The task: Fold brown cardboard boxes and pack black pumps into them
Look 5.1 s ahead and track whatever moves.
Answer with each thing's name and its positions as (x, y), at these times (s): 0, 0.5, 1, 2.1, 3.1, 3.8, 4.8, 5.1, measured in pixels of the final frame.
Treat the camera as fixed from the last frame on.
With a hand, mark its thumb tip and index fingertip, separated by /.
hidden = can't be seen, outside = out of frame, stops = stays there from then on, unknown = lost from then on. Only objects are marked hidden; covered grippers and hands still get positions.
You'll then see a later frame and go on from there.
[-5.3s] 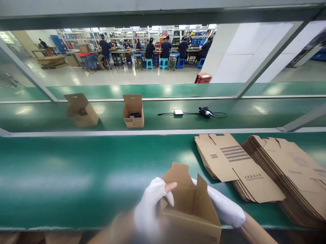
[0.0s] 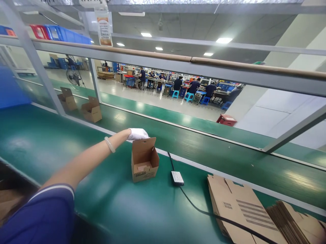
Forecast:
brown cardboard box: (145, 163) (145, 163) (145, 163) (146, 162) (151, 161) (152, 158) (154, 157) (154, 163)
black pump with cable and silver controller: hidden (186, 167) (161, 163) (144, 152) (148, 166) (153, 163) (148, 158) (149, 163)
left hand: (151, 138)/(146, 141) (192, 172)/(197, 166) (166, 172)/(167, 161) (136, 166)/(133, 151) (135, 177)/(138, 172) (162, 180)/(160, 163) (153, 179)/(156, 171) (137, 175)/(135, 158)

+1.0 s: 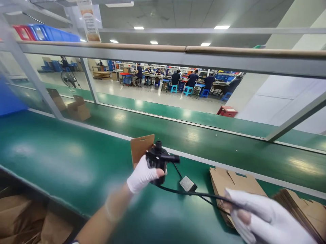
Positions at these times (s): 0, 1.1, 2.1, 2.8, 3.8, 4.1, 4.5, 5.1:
brown cardboard box: (142, 150) (146, 161) (151, 159) (152, 156) (154, 155) (155, 161) (156, 154) (162, 150)
black pump with cable and silver controller: (159, 161) (143, 151) (148, 165) (153, 162) (148, 157) (149, 161) (153, 156) (158, 153)
left hand: (165, 170)/(166, 159) (137, 165)/(133, 151) (136, 176)/(138, 172) (164, 178)/(160, 160) (154, 177)/(157, 168) (138, 174)/(134, 158) (148, 172)/(148, 152) (154, 166)/(152, 150)

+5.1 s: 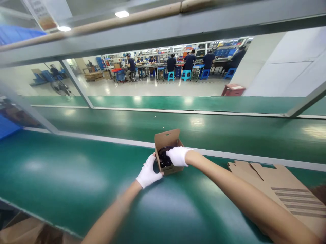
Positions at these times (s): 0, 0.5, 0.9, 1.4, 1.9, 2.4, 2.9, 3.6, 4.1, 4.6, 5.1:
brown cardboard box: (169, 155) (195, 127) stops
black pump with cable and silver controller: (166, 158) (192, 126) stops
brown cardboard box: (283, 200) (283, 200) (309, 219) (278, 219) (223, 219) outside outside outside outside outside (179, 212)
left hand: (163, 173)/(158, 154) (186, 145)/(185, 142) (158, 189)/(168, 177) (161, 157)/(160, 149) (183, 165)/(175, 156) (186, 203)/(186, 188) outside outside/(198, 229) outside/(187, 212) outside/(200, 226) (152, 160)/(162, 164)

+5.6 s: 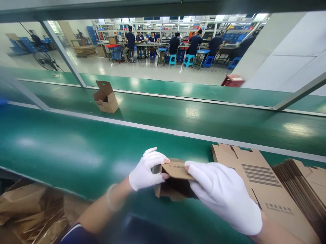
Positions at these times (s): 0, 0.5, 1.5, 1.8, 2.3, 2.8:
brown cardboard box: (176, 180) (174, 181) (159, 144) (160, 146) (160, 147) (166, 152)
left hand: (170, 179)/(171, 165) (163, 161)/(165, 164) (149, 137)/(152, 130) (151, 138)/(155, 131) (146, 136)/(152, 137) (151, 144)/(153, 144)
right hand: (196, 177)/(188, 171) (184, 156)/(180, 156) (173, 120)/(168, 120) (161, 128)/(163, 133) (167, 127)/(171, 130) (160, 163)/(158, 162)

